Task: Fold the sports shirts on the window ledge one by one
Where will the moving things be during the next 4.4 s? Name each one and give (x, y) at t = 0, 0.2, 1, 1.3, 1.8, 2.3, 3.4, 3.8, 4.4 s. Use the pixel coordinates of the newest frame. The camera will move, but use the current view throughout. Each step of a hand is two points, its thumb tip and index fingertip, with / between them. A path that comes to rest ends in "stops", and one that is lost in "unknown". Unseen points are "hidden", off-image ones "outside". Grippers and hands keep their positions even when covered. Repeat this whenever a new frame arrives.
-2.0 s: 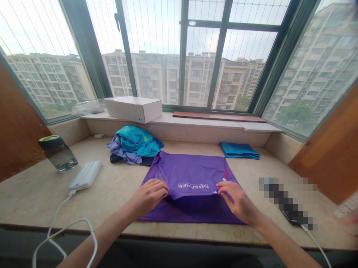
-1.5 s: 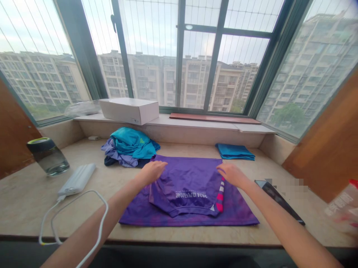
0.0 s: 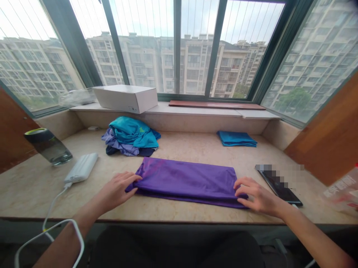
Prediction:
purple sports shirt: (187, 181) (188, 181) (185, 173) (182, 168) (187, 181) (186, 186) (186, 159) (185, 159) (195, 169)
left hand: (137, 187)/(142, 182) (144, 186)/(153, 180) (164, 208)/(171, 191) (186, 210)/(185, 190) (177, 229)/(184, 213) (172, 205)/(183, 199) (178, 151)/(177, 146) (184, 160)/(187, 157) (183, 161)/(189, 161)
right hand: (240, 198)/(236, 197) (229, 203)/(222, 196) (192, 181)/(186, 175) (185, 173)/(181, 171) (205, 223)/(194, 217) (218, 214)/(210, 208) (190, 179)/(184, 172) (190, 170)/(188, 172) (191, 158)/(192, 158)

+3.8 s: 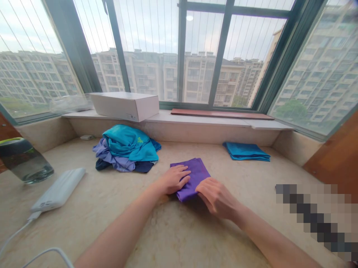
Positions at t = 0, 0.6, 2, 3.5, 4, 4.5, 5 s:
purple sports shirt: (191, 177) (203, 190) (202, 183) (200, 178) (213, 183) (200, 178) (197, 174)
left hand: (190, 178)/(192, 174) (188, 180)/(196, 180) (201, 189)/(201, 178) (203, 180)/(202, 178) (206, 195)/(208, 196) (198, 175)/(201, 179) (195, 171)/(199, 174)
right hand: (200, 194)/(196, 196) (199, 176)/(199, 176) (209, 176)/(206, 173) (203, 187)/(197, 173) (220, 165)/(216, 167) (201, 190)/(193, 173) (203, 185)/(198, 167)

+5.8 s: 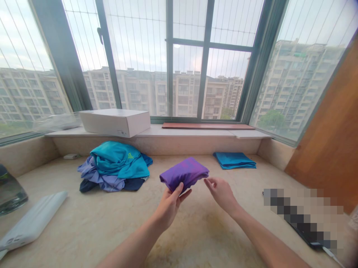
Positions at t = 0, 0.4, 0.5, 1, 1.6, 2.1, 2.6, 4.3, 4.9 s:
purple sports shirt: (185, 174) (192, 178) (197, 183) (205, 194) (200, 199) (236, 149) (236, 157) (245, 162) (245, 162)
turquoise sports shirt with white print: (120, 159) (120, 159) (120, 159) (120, 159) (120, 159) (120, 159) (120, 159) (170, 187) (199, 174)
left hand: (183, 183)/(185, 180) (193, 196)/(192, 191) (199, 205)/(198, 204) (188, 188)/(190, 179) (185, 182)/(185, 181) (183, 182)/(186, 188) (182, 184)/(185, 189) (188, 208)/(199, 187) (172, 177)/(171, 173)

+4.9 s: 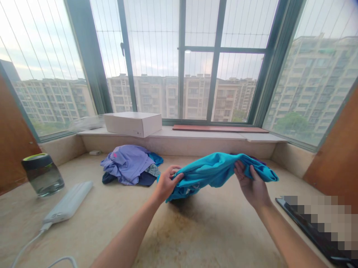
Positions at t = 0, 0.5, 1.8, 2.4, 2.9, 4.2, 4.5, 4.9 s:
turquoise sports shirt with white print: (207, 171) (203, 187) (204, 189) (201, 176) (204, 185) (193, 124) (191, 151) (191, 182)
left hand: (182, 174)/(181, 170) (196, 202)/(199, 190) (175, 192)/(183, 180) (153, 170)/(157, 164) (171, 177)/(168, 172) unknown
right hand: (247, 166)/(241, 163) (207, 195)/(204, 182) (225, 184)/(222, 190) (242, 168)/(237, 173) (240, 175)/(243, 170) (241, 99)/(242, 101) (236, 155)/(237, 152) (232, 205)/(229, 199)

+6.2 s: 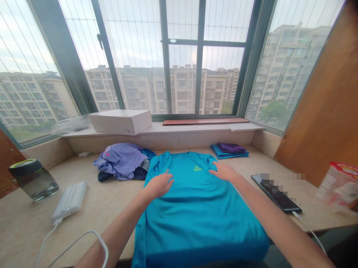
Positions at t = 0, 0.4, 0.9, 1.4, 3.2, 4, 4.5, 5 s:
turquoise sports shirt with white print: (195, 205) (195, 200) (194, 205) (188, 202) (188, 204) (183, 205) (178, 207) (178, 202)
left hand: (173, 182)/(174, 180) (165, 166)/(164, 161) (153, 169)/(154, 162) (149, 163)/(143, 153) (151, 169)/(148, 168) (150, 168)/(147, 163) (150, 166)/(142, 157) (162, 150)/(158, 148)
right hand: (209, 172)/(211, 167) (223, 162)/(224, 163) (225, 160)/(228, 156) (204, 170)/(201, 167) unknown

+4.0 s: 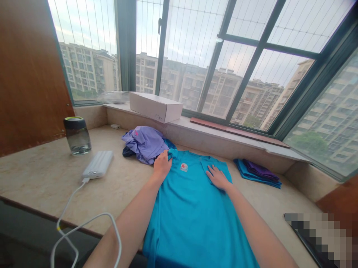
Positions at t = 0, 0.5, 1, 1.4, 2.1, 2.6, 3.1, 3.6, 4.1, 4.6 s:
left hand: (171, 158)/(169, 152) (171, 156)/(166, 145) (189, 146)/(185, 142) (193, 167)/(192, 163) (190, 163)/(189, 160) (194, 165)/(191, 159) (197, 166)/(197, 167) (187, 163)/(185, 159) (182, 164)/(184, 161) (183, 164)/(183, 159)
right hand: (206, 172)/(207, 168) (208, 169)/(210, 164) (209, 168)/(211, 163) (209, 168)/(211, 164) (209, 168)/(211, 164) (208, 169)/(210, 164) (210, 169)/(210, 162) (198, 175)/(194, 171) (189, 179)/(186, 172) (189, 181)/(189, 184)

